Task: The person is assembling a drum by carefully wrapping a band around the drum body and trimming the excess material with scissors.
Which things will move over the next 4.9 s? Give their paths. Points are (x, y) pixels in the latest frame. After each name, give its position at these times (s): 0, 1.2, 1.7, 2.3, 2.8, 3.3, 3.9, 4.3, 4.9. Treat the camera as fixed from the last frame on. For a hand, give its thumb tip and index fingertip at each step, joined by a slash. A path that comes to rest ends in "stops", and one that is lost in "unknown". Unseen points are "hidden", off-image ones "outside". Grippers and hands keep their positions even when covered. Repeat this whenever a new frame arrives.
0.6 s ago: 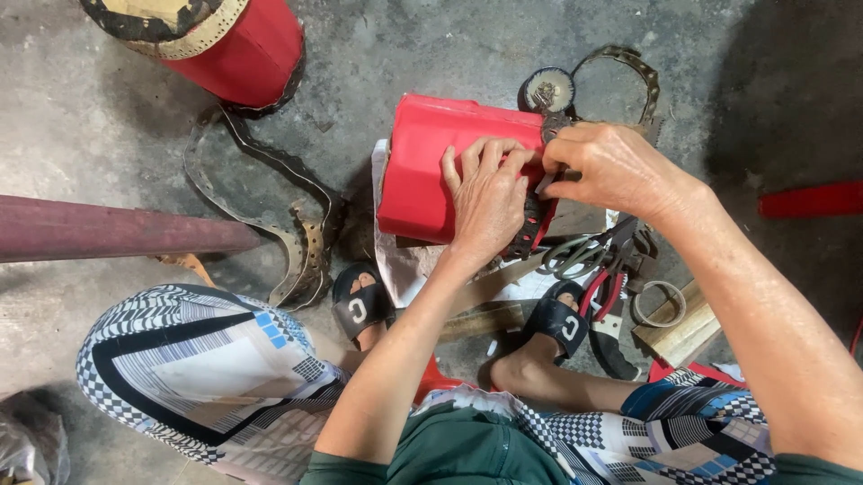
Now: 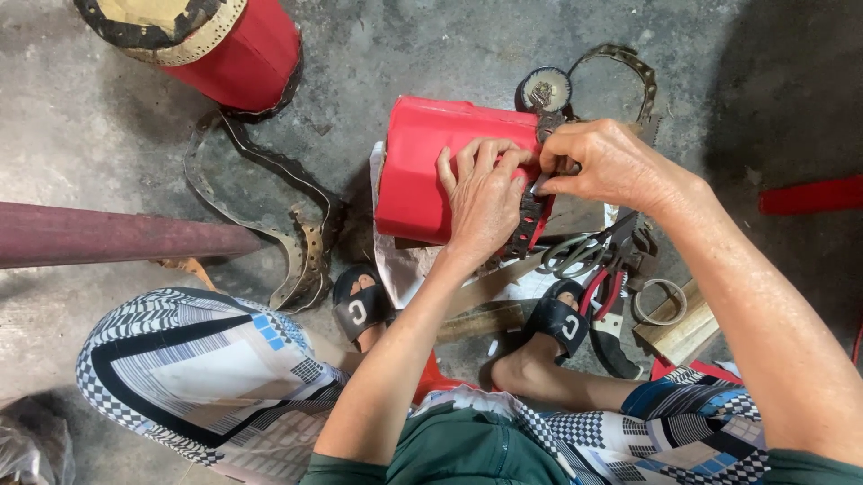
red drum body: (456, 172) (457, 172) (458, 173) (458, 176) (455, 196) stops
white tape strip: (541, 182) (553, 160) (553, 159) (550, 166) (543, 204) (545, 202) stops
left hand: (520, 184)/(526, 161) (520, 181)/(532, 163) (519, 181)/(533, 162) (518, 187)/(532, 169) (532, 198)/(543, 174) (546, 209)/(551, 178) stops
right hand: (541, 190)/(549, 176) (551, 174)/(546, 174) (548, 182)/(548, 186) (546, 190)/(566, 180) (545, 203)/(576, 184) (556, 190)/(563, 175) (554, 189)/(564, 178) (558, 190)/(565, 179) (561, 192)/(563, 180)

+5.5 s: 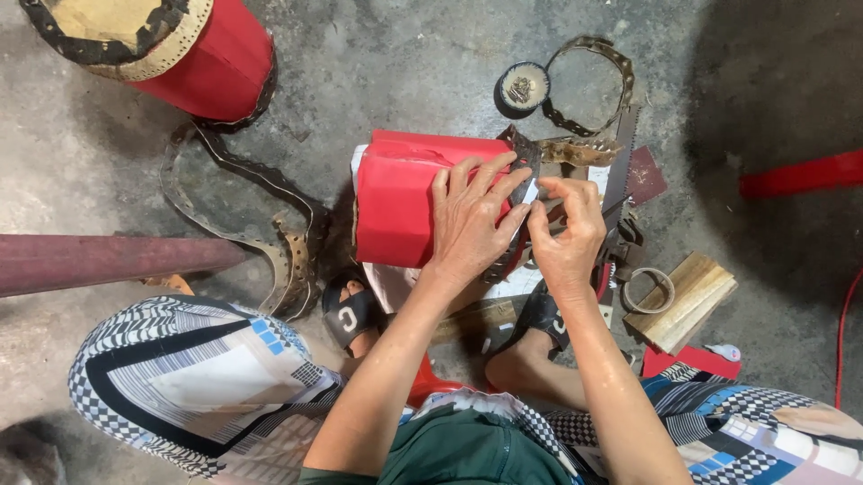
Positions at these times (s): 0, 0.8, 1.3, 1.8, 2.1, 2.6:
right hand: (540, 199)/(542, 180) (537, 202)/(546, 181) (539, 203)/(543, 180) (538, 205)/(539, 187) (562, 187)/(557, 180) (549, 176)/(550, 184)

